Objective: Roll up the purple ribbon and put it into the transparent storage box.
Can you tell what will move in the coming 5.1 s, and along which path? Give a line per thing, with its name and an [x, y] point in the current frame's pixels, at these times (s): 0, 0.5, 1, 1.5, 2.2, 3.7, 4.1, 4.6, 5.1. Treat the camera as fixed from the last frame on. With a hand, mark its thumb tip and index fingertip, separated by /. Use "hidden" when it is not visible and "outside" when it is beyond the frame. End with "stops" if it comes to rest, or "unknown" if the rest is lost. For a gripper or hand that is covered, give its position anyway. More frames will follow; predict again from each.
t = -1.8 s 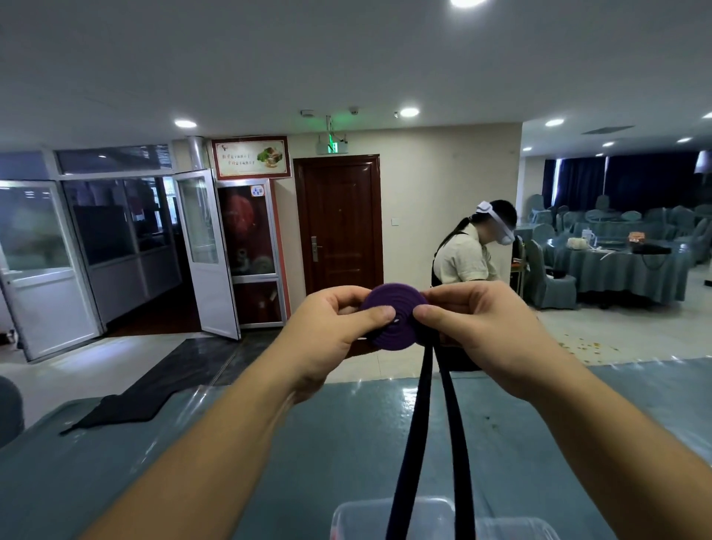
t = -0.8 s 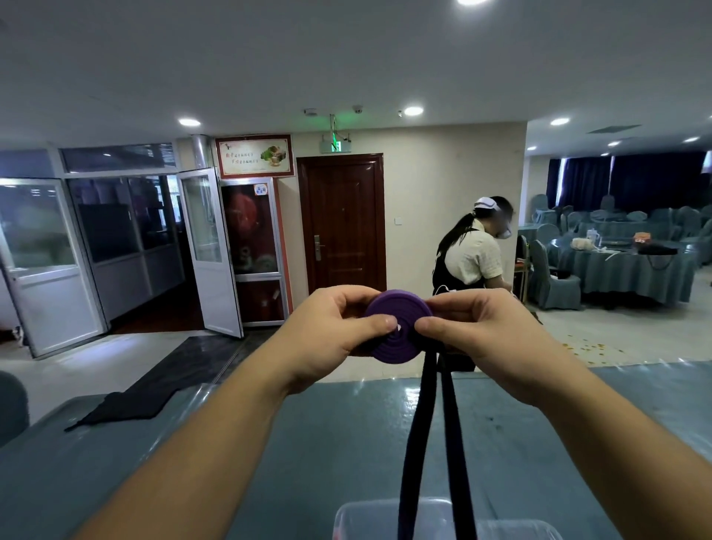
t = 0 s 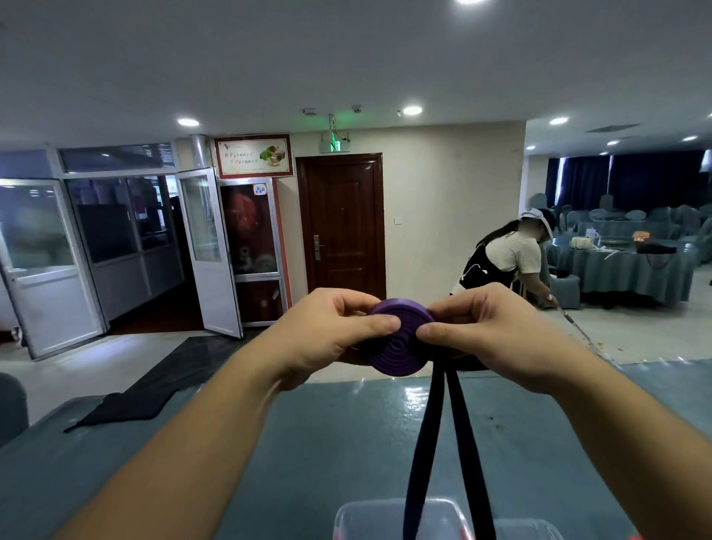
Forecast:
purple ribbon: [400, 337] [398, 334] [397, 324] [400, 316] [398, 331] [397, 318] [391, 318] [391, 312] [399, 321]
left hand: [396, 320]/[401, 312] [398, 330]/[400, 312] [403, 321]/[402, 310] [404, 313]/[400, 296] [401, 327]/[400, 303] [395, 322]/[393, 297] [391, 322]/[389, 298] [397, 315]/[390, 290] [397, 323]/[392, 301]
right hand: [423, 331]/[406, 321] [420, 329]/[406, 313] [424, 323]/[412, 310] [429, 316]/[412, 305] [423, 323]/[407, 309] [428, 309]/[413, 300] [424, 311]/[406, 303] [424, 303]/[421, 280] [433, 311]/[430, 284]

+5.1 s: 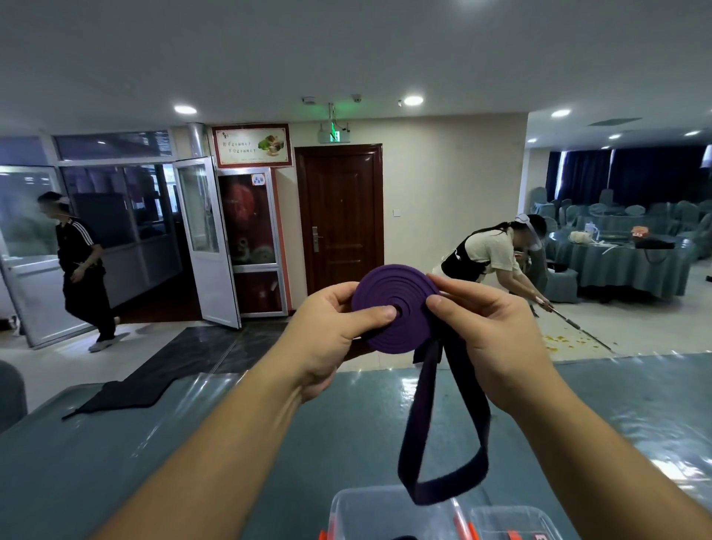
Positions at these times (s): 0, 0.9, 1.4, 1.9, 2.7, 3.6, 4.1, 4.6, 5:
purple ribbon: [396, 310] [398, 306] [397, 314] [399, 342] [401, 356] [397, 348] [350, 302] [350, 308] [372, 329]
left hand: [394, 312]/[389, 290] [395, 304]/[393, 285] [396, 302]/[397, 290] [410, 307]/[412, 299] [413, 325]/[416, 294] [410, 321]/[415, 291] [348, 278]/[343, 255] [348, 284]/[344, 258] [375, 306]/[379, 275]
right hand: [431, 300]/[428, 273] [434, 300]/[424, 285] [441, 302]/[418, 299] [426, 326]/[414, 312] [432, 331]/[418, 318] [425, 313]/[414, 302] [447, 375]/[432, 360] [455, 357]/[456, 346] [436, 309]/[431, 290]

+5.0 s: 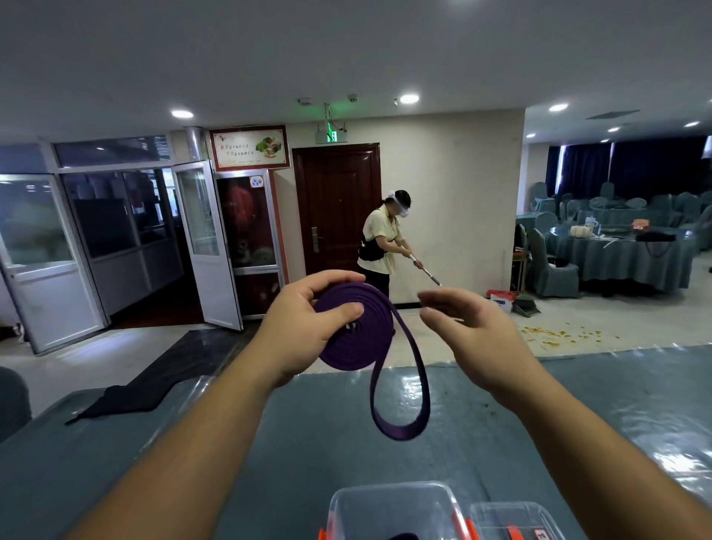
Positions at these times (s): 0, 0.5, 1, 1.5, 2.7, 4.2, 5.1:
purple ribbon: [358, 328] [375, 353] [375, 343] [379, 326] [393, 343] [387, 347] [388, 330]
left hand: [362, 305]/[364, 275] [389, 333]/[394, 304] [375, 294]/[387, 301] [377, 299]/[371, 278] [402, 312]/[402, 281] [393, 320]/[384, 292] [384, 301]/[380, 277]
right hand: [422, 307]/[416, 289] [399, 322]/[391, 321] [402, 322]/[397, 298] [410, 308]/[407, 285] [418, 309]/[415, 292] [420, 315]/[415, 301] [443, 316]/[427, 297]

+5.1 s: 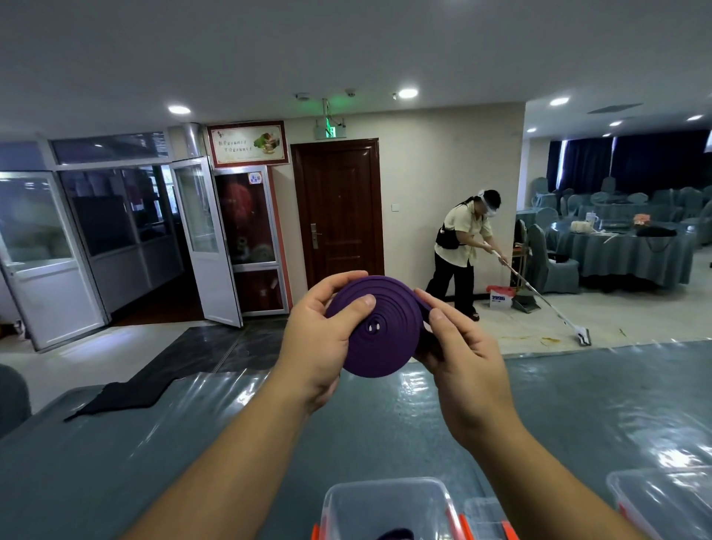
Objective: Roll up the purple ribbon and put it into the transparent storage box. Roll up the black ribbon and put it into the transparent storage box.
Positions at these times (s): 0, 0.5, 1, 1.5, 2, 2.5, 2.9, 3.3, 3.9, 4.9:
purple ribbon: [375, 327] [383, 335] [416, 395] [433, 461] [403, 497] outside outside outside stops
left hand: [372, 298]/[367, 273] [374, 307]/[364, 288] [409, 368]/[406, 346] [419, 425]/[415, 418] [384, 472]/[386, 468] outside/[380, 526] outside outside outside outside
right hand: [431, 313]/[415, 294] [413, 345]/[418, 315] [448, 390]/[446, 363] [460, 450]/[453, 426] [427, 485]/[421, 471] [418, 536]/[417, 525] outside [409, 538]/[406, 532] [411, 538]/outside outside

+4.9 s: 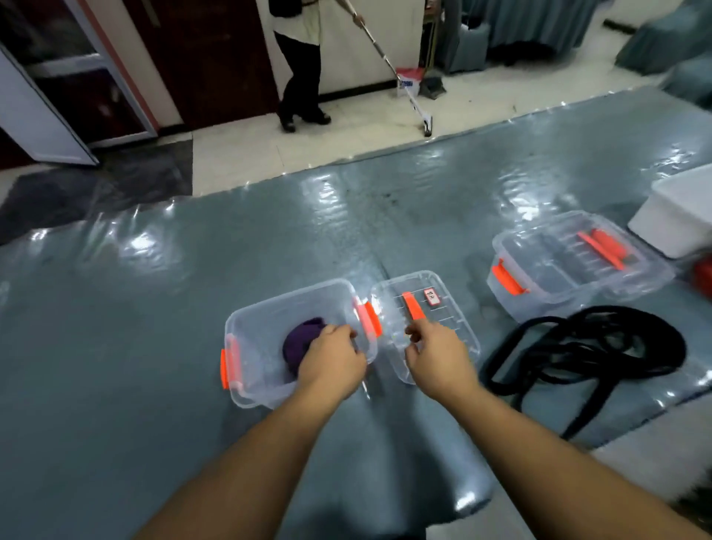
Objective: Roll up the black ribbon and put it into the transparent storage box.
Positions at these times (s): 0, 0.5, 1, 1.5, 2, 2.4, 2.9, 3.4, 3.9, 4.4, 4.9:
black ribbon: [595, 351] [595, 351] [595, 351] [588, 355] [556, 360] [541, 366] [562, 346] [606, 315] [647, 253] [709, 227] [675, 206]
left hand: [353, 347]/[355, 334] [567, 420]/[560, 404] [647, 385]/[638, 374] [593, 335]/[581, 333] [543, 341]/[532, 342] [512, 379]/[494, 379] [508, 350]/[498, 340] [590, 250]/[608, 230] outside [674, 191]/[677, 186] outside
right hand: [415, 348]/[408, 337] [658, 450]/[653, 441] outside [652, 337]/[643, 332] [593, 333]/[575, 330] [585, 349]/[564, 342] [582, 361]/[573, 360] [595, 344]/[588, 343] [660, 294]/[632, 253] outside outside

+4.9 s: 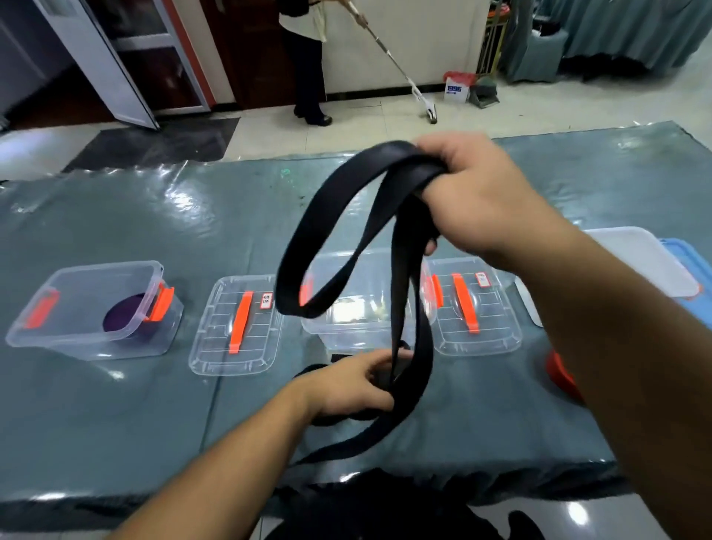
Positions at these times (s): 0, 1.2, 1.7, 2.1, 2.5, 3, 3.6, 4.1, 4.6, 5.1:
black ribbon: [406, 262] [348, 300] [343, 314] [352, 313] [369, 285] [307, 235] [367, 136] [338, 91] [349, 66] [343, 38]
left hand: [391, 404]/[416, 364] [272, 354]/[269, 340] [305, 328]/[325, 303] [319, 308]/[323, 293] [270, 214]/[270, 188] [323, 135]/[316, 104] [290, 18]/outside outside outside outside
right hand: [428, 190]/[396, 197] [412, 215]/[384, 215] [372, 246]/[342, 235] [382, 227]/[358, 220] [373, 317]/[379, 304] [335, 117]/[298, 105] outside/[320, 3] outside outside outside

